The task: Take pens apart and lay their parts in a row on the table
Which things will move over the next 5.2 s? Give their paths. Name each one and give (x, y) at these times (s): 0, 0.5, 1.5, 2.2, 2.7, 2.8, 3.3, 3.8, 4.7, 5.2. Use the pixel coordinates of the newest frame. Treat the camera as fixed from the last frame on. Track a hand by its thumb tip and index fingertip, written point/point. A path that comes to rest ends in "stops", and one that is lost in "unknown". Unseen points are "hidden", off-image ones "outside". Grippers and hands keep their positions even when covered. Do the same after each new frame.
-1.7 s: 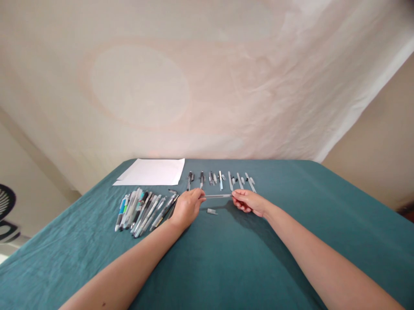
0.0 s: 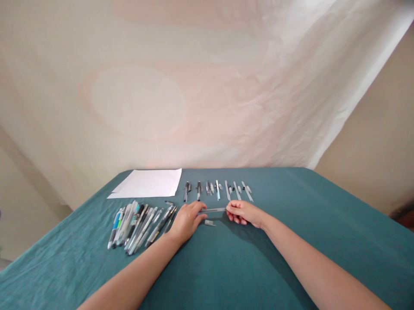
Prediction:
clear pen barrel: (213, 210) (215, 212) (216, 213) (215, 214) (216, 213) (216, 214) (211, 214) (216, 217) (218, 218) (252, 178)
thin ink refill: hidden hidden hidden hidden hidden hidden (226, 216) (229, 200) hidden hidden
left hand: (206, 214)/(207, 210) (206, 214)/(206, 216) (206, 213)/(207, 216) (203, 212)/(205, 213) (206, 214)/(207, 214) (206, 213)/(207, 214) (202, 212)/(205, 212) (205, 213)/(210, 213) (206, 216)/(211, 219) (209, 221)/(214, 212)
right hand: (228, 208)/(230, 214) (227, 212)/(228, 214) (227, 215)/(228, 215) (228, 215)/(228, 213) (228, 215)/(228, 214) (227, 217)/(227, 215) (233, 217)/(234, 218) (241, 207)/(245, 209) (225, 221)/(228, 218) (258, 188)/(262, 189)

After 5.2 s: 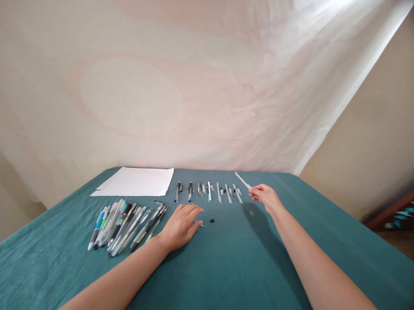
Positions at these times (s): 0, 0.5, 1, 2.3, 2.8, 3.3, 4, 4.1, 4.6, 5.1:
clear pen barrel: (243, 181) (248, 192) (244, 190) hidden (244, 193) stops
clear pen cap: (202, 223) (202, 223) (202, 223) (202, 223) (202, 223) (224, 197) (253, 192) (250, 191) stops
small black pen plug: (212, 220) (212, 220) (212, 220) (242, 186) hidden hidden hidden hidden hidden hidden
left hand: (200, 222)/(205, 213) (201, 223)/(204, 222) (201, 223)/(203, 221) (201, 223)/(203, 222) (202, 223)/(204, 217) (197, 220)/(202, 216) (198, 221)/(202, 221) (198, 221)/(202, 221) (198, 221)/(202, 222) (199, 224)/(202, 225)
right hand: (248, 191)/(252, 192) (255, 199)/(255, 200) (245, 195)/(245, 196) (243, 190)/(244, 191) (227, 198)/(225, 199) (230, 199)/(229, 197) (255, 191)/(257, 194) (252, 191)/(254, 193) (249, 190)/(251, 195) (254, 191)/(252, 192)

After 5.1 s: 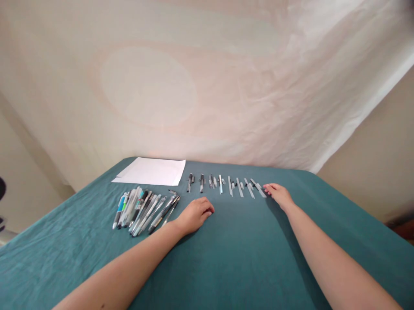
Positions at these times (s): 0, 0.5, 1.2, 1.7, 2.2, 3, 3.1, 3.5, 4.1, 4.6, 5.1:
white pen: hidden hidden hidden (204, 201) (215, 213) (232, 215) (234, 214) (227, 208) (220, 205) (220, 205) (221, 200)
clear bluish pen cap: hidden hidden hidden (219, 214) (217, 214) (215, 213) (214, 213) (208, 211) stops
left hand: (212, 214)/(214, 215) (158, 197)/(157, 195) (160, 199)/(163, 195) (192, 189)/(193, 187) (209, 213)/(209, 213) (215, 216)/(214, 221) (215, 215)/(214, 220) (212, 214)/(214, 205) (208, 202)/(208, 203) (206, 201)/(205, 206) (206, 200)/(204, 205)
right hand: (267, 186)/(264, 187) (271, 187)/(268, 187) (271, 187)/(268, 188) (273, 186)/(269, 187) (221, 214)/(219, 211) (219, 218)/(219, 220) (219, 218)/(219, 219) (228, 209)/(224, 209) (234, 207)/(234, 217) (232, 206)/(235, 216) (237, 198)/(229, 209)

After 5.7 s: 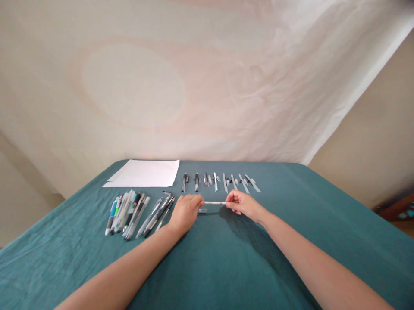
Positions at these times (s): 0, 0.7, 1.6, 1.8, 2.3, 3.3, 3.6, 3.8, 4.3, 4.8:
white pen: (215, 202) (216, 204) (218, 201) (223, 197) (217, 192) (217, 211) (216, 216) (217, 216) (255, 179) (259, 181)
black ink refill: hidden hidden (204, 201) (202, 195) (214, 201) (214, 211) hidden hidden hidden hidden
left hand: (203, 202)/(202, 206) (204, 204)/(203, 207) (201, 201)/(203, 203) (193, 196)/(195, 197) (202, 201)/(204, 203) (213, 214)/(213, 214) (215, 220)/(214, 222) (216, 220)/(214, 223) (207, 210)/(206, 205) (206, 212)/(204, 209)
right hand: (226, 204)/(228, 203) (226, 207)/(228, 206) (229, 203)/(228, 205) (234, 199)/(232, 199) (229, 196)/(227, 197) (220, 215)/(221, 221) (217, 219)/(217, 222) (217, 220)/(218, 222) (258, 186)/(259, 188) (262, 185)/(265, 185)

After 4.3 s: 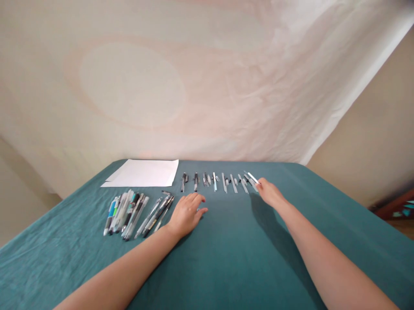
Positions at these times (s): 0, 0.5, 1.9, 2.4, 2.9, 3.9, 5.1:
white pen: (254, 179) (258, 181) (263, 185) stops
clear bluish pen cap: hidden hidden (208, 209) (268, 183) (264, 183) hidden (263, 182)
right hand: (257, 185)/(257, 187) (261, 185)/(264, 185) (212, 211)/(213, 209) (270, 184)/(273, 188) (266, 186)/(268, 185) (263, 187)/(267, 190) (269, 180)/(269, 184)

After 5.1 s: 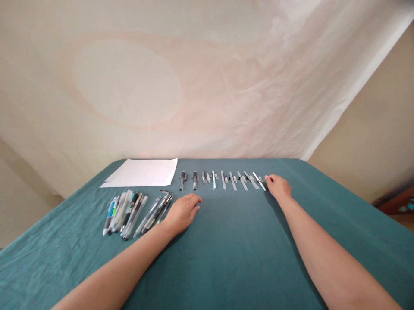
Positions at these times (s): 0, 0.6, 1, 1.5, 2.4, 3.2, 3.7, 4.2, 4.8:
clear gray pen: (147, 217) (141, 221) (175, 209) (209, 205) stops
black pen: (157, 214) (157, 214) (160, 222) (166, 211) stops
left hand: (198, 205)/(201, 204) (157, 202)/(155, 201) (176, 191)/(178, 187) (202, 201)/(196, 198) (203, 209)/(205, 207) (203, 208)/(205, 206) (204, 210)/(205, 210) (200, 205)/(203, 204) (201, 205)/(204, 201)
right hand: (268, 177)/(268, 181) (253, 175)/(252, 180) (224, 197)/(225, 202) (220, 210)/(221, 212) (219, 197)/(225, 206) (217, 204)/(217, 214) (217, 210)/(221, 216) (222, 205)/(220, 209) (222, 208)/(223, 212)

